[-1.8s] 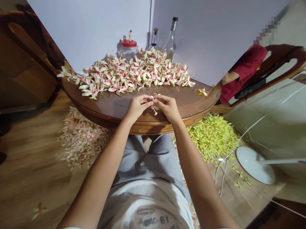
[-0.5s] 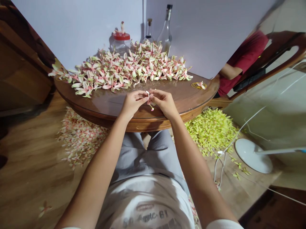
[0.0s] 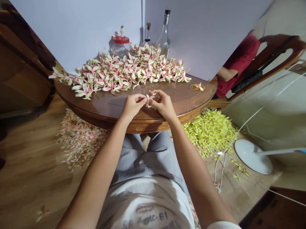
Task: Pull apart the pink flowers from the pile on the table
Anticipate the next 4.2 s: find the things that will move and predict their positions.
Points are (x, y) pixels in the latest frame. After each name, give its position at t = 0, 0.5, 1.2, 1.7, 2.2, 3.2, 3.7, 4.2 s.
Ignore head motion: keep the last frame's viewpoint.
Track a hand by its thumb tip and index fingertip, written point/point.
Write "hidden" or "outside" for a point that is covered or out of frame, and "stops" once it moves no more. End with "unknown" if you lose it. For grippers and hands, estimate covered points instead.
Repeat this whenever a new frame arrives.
pink and white flower: (148, 101) (153, 93) (164, 101) (175, 108) hidden hidden hidden hidden
pink and white flower: hidden hidden hidden hidden (158, 95) (145, 92) (147, 102) (147, 105)
left hand: (149, 99)/(148, 99) (131, 90)/(130, 92) (160, 93)/(161, 93) (164, 97)/(167, 97) (156, 96)/(156, 86) (144, 99)/(149, 95) (148, 101)/(149, 99) (150, 103)/(147, 101)
right hand: (148, 101)/(151, 94) (161, 91)/(165, 89) (180, 97)/(168, 95) (174, 109)/(177, 106) (189, 168)/(195, 166) (150, 97)/(149, 96) (150, 100)/(150, 99) (150, 99)/(148, 101)

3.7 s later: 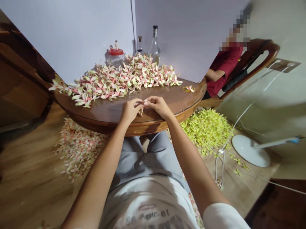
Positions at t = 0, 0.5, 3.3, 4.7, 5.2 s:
pink and white flower: (142, 107) (143, 109) (168, 138) hidden hidden
left hand: (144, 106)/(144, 104) (145, 107)/(143, 106) (159, 137)/(159, 138) (138, 109)/(138, 100) (143, 102)/(138, 100)
right hand: (144, 104)/(144, 104) (144, 103)/(143, 105) (177, 143)/(177, 145) (148, 99)/(150, 102) (145, 99)/(141, 101)

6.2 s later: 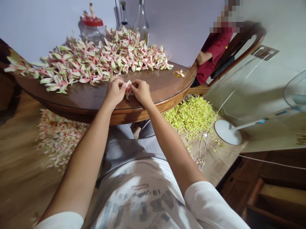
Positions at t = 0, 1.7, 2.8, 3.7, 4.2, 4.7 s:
pink and white flower: (128, 88) (141, 84) (128, 90) (131, 87) (158, 74) (230, 138)
layered pink and green flower: hidden hidden hidden hidden (104, 82) (178, 116)
left hand: (124, 85)/(124, 87) (135, 87)/(136, 82) (131, 88)/(130, 87) (128, 87)/(128, 88) (102, 76)/(99, 84) (185, 120)/(181, 118)

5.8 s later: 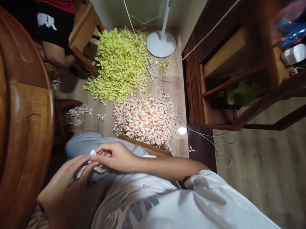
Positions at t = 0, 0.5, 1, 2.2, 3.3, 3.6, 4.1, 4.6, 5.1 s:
layered pink and green flower: (94, 161) outside hidden hidden hidden hidden hidden hidden hidden
right hand: (89, 162)/(90, 159) outside unknown

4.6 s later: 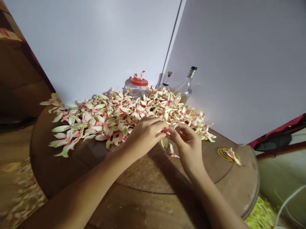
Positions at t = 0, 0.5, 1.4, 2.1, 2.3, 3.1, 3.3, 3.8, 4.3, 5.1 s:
layered pink and green flower: (166, 134) (164, 133) (157, 117) (167, 131) (167, 131) (167, 135) (167, 135) (166, 135) (167, 135) (165, 130)
left hand: (166, 132)/(170, 131) (166, 132)/(166, 130) (156, 112)/(158, 117) (168, 132)/(168, 131) (169, 134)/(168, 132) (168, 135)/(168, 132) (169, 134)/(168, 132) (169, 132)/(167, 133) (168, 132)/(168, 132) (161, 128)/(165, 129)
right hand: (170, 130)/(171, 131) (168, 132)/(168, 130) (193, 122)/(197, 124) (169, 132)/(169, 129) (170, 132)/(171, 129) (171, 133)/(171, 132) (172, 131)/(170, 134) (172, 132)/(169, 135) (170, 133)/(168, 134) (166, 131)/(163, 134)

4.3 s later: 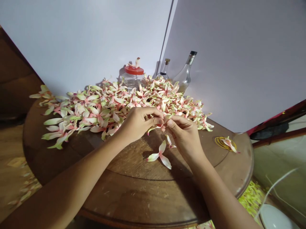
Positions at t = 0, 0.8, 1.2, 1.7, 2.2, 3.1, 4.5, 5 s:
layered pink and green flower: (163, 124) (161, 119) (162, 116) (159, 110) (161, 123) (162, 135) hidden hidden
small pink flower piece: (170, 144) (170, 144) (170, 144) (170, 144) (170, 144) (170, 144) (209, 208) hidden
three-petal pink flower piece: (161, 155) (161, 155) (161, 155) (161, 155) (161, 155) (161, 155) (231, 216) hidden
three-petal pink flower piece: hidden hidden hidden (164, 128) (170, 164) (170, 164) (246, 223) hidden
left hand: (164, 121)/(164, 121) (157, 117)/(161, 118) (155, 112)/(158, 113) (156, 106)/(159, 111) (166, 122)/(167, 118) (164, 128)/(165, 131) (149, 110)/(151, 113) (149, 124)/(149, 118)
right hand: (166, 121)/(164, 123) (162, 120)/(159, 123) (168, 118)/(170, 128) (183, 112)/(180, 117) (168, 118)/(164, 124) (175, 155)/(174, 151) (223, 213)/(212, 201) unknown

